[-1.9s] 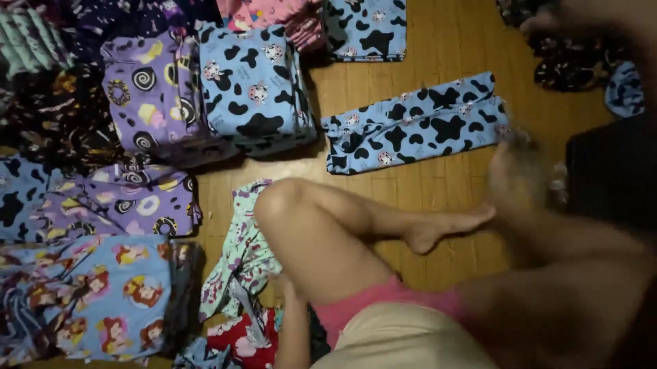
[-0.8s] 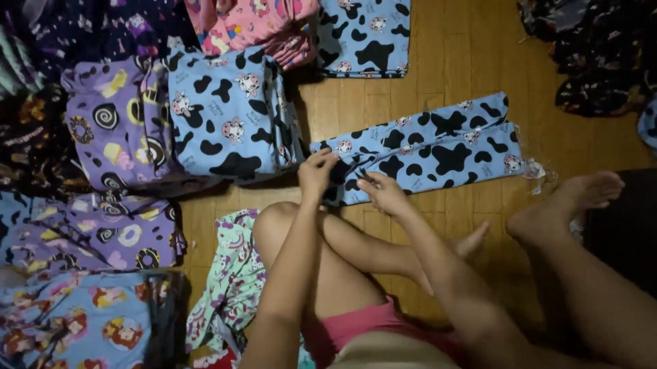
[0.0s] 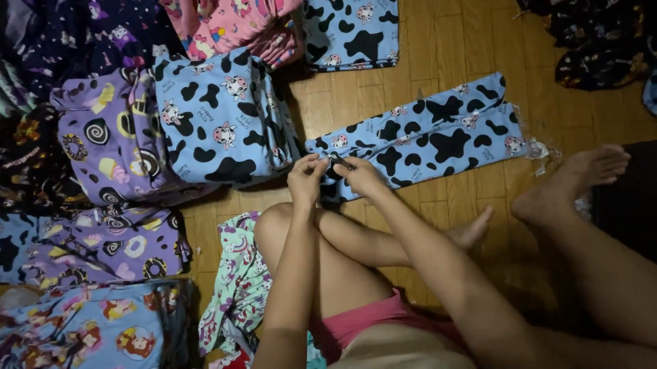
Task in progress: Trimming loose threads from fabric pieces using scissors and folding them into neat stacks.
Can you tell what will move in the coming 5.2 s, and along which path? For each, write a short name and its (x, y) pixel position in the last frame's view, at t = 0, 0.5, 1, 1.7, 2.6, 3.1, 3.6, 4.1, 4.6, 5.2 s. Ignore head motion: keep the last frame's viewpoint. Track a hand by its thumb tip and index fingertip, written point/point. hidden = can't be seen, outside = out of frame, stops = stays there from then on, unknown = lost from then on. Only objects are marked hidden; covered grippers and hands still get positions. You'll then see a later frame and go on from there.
blue cow-print pants: (419, 139) (420, 139) (417, 133) (430, 129) (428, 135) (433, 135) (418, 131) (401, 134) (398, 136) (437, 133)
small dark thread snips: (344, 163) (406, 118) (424, 102) (420, 127) hidden hidden hidden (530, 118) (517, 132) (522, 142)
left hand: (328, 161)/(323, 164) (316, 143)/(314, 145) (341, 158)/(336, 152) (388, 149)/(400, 134) (365, 163)/(363, 141) (352, 138)/(346, 119) (361, 158)/(348, 116) (324, 158)/(304, 160) (321, 132)/(315, 120) (391, 136)/(377, 132)
right hand: (336, 169)/(339, 169) (386, 126)/(394, 131) (409, 119)/(413, 119) (411, 130)/(418, 131) (458, 120)/(467, 120) (536, 97)/(531, 110) (523, 95)/(521, 90) (509, 116)/(515, 113) (556, 148)/(564, 147) (511, 139)/(508, 140)

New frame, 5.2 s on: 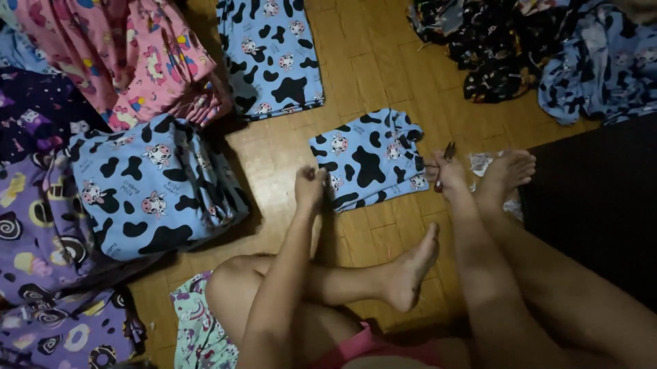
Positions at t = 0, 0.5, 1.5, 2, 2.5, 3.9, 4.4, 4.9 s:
blue cow-print pants: (370, 161) (376, 164) (76, 174) (115, 204) (120, 195) stops
blue cow-print shirt: hidden hidden hidden hidden hidden hidden (289, 167) (310, 142)
small dark thread snips: (448, 155) (436, 170) (432, 158) (419, 185) (440, 134) hidden (426, 118) (407, 151)
left hand: (329, 170)/(318, 168) (342, 175)/(334, 180) (92, 216)/(89, 206) (147, 248)/(153, 249) (243, 233)/(248, 233) (262, 217)/(264, 215) (296, 230)/(297, 228) (330, 200)/(331, 200)
right hand: (438, 154)/(437, 155) (422, 179)/(430, 176) (419, 169)/(419, 164) (412, 185)/(413, 189) (436, 138)/(432, 139) unknown

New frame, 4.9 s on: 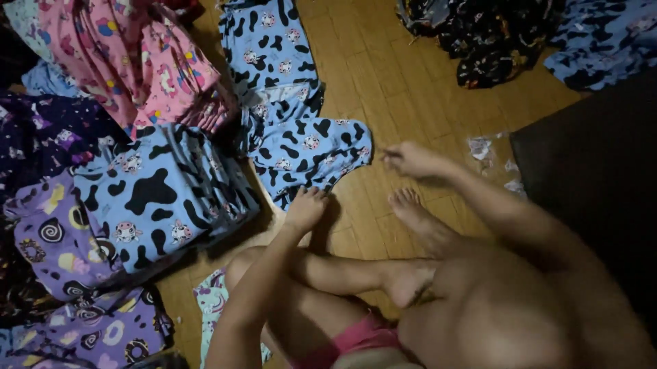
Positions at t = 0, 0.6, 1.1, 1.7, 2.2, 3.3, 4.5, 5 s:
blue cow-print shirt: (303, 149) (354, 209) (344, 217) (350, 219) (350, 226) (336, 212) (361, 211) (358, 217)
small dark thread snips: (390, 153) (419, 145) (404, 196) (405, 187) (384, 174) (395, 193) (469, 73) (406, 176)
left hand: (327, 202)/(328, 201) (333, 223)/(323, 205) (329, 226)/(326, 217) (328, 202)/(328, 201) (299, 210)/(337, 206) (277, 198)/(334, 171) (273, 268)/(298, 272) (292, 206)/(330, 224)
right hand: (388, 164)/(383, 164) (387, 159)/(385, 150) (385, 214)/(381, 195) (375, 211)/(386, 216) (372, 185)/(377, 188) (384, 213)/(376, 188) (476, 77)/(480, 61) (385, 209)/(378, 190)

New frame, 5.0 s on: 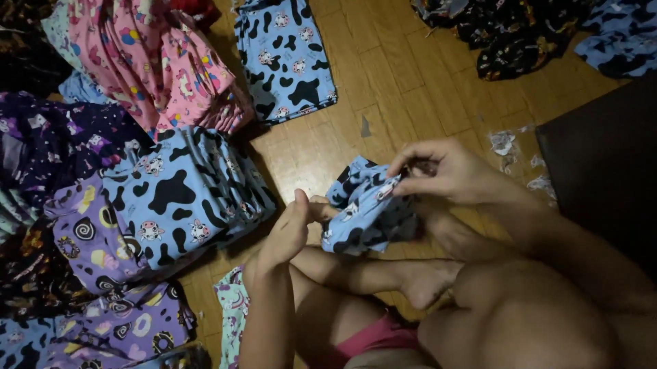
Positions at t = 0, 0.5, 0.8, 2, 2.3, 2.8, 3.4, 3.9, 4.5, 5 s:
blue cow-print shirt: (370, 208) (374, 195) (355, 191) (340, 214) (340, 215) (341, 216) (342, 215) (369, 199) (362, 192) (357, 193)
small dark thread snips: (419, 167) (417, 151) (405, 190) (394, 192) (396, 191) (397, 192) (396, 193) hidden hidden hidden
left hand: (305, 198)/(342, 216) (358, 216)/(349, 197) (331, 200)/(321, 188) (377, 203)/(362, 204) (375, 203)/(365, 202) (376, 203)/(369, 204) (372, 205)/(367, 208) (361, 218)/(344, 216) (313, 227)/(308, 218) (375, 235)/(370, 234)
right hand: (397, 200)/(390, 181) (401, 185)/(395, 177) (386, 216)/(385, 202) (383, 203)/(378, 183) (384, 206)/(380, 183) (388, 200)/(382, 184) (387, 204)/(381, 188) (434, 137)/(434, 129) (427, 197)/(433, 191) (455, 179)/(457, 180)

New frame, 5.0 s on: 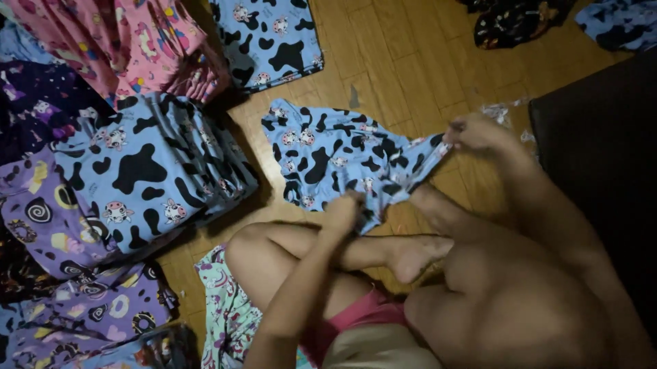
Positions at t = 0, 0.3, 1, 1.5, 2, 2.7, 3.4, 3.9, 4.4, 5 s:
blue cow-print shirt: (344, 161) (347, 155) (339, 152) (341, 156) (343, 155) (339, 152) (376, 86) (242, 31) (356, 94) (364, 110)
small dark thread snips: hidden (468, 122) (457, 131) (443, 142) (446, 148) (407, 168) hidden hidden hidden hidden
left hand: (362, 205)/(358, 204) (309, 184)/(307, 183) (375, 187)/(376, 187) (365, 189)/(368, 182) (368, 196)/(360, 182) (378, 200)/(369, 192) (141, 157)/(143, 142) (3, 74)/outside (401, 257)/(411, 227) (352, 224)/(348, 210)
right hand: (447, 144)/(449, 145) (457, 133)/(457, 134) (410, 167)/(401, 142) (421, 163)/(421, 167) (423, 164)/(417, 165) (398, 184)/(389, 163) unknown

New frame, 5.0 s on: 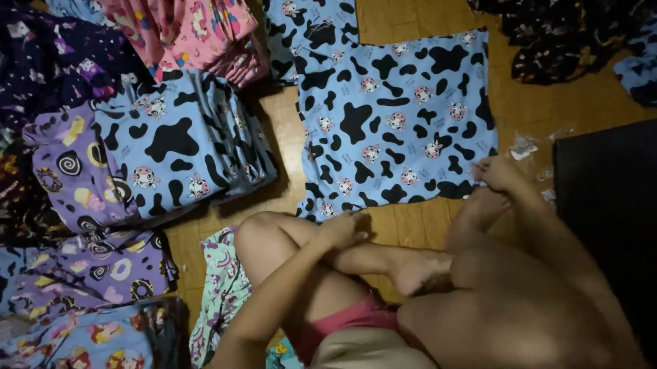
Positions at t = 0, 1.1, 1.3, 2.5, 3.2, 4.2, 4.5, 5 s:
blue cow-print shirt: (390, 123) (390, 109) (390, 108) (405, 130) (395, 112) (396, 114) (387, 128) (400, 131)
small dark thread snips: hidden (523, 194) (522, 192) (545, 199) (545, 199) (545, 199) hidden hidden
left hand: (366, 232)/(363, 218) (275, 18)/(279, 28) outside (284, 126)/(313, 132) (310, 185)/(296, 183) (336, 170)/(337, 155) (338, 187)/(336, 171) (344, 116)/(341, 116)
right hand: (478, 177)/(478, 175) (518, 198)/(527, 188) (515, 190)/(524, 182) (501, 80)/(485, 71) (464, 190)/(465, 179) (442, 146)/(442, 131) (449, 159)/(448, 143) (487, 138)/(489, 133)

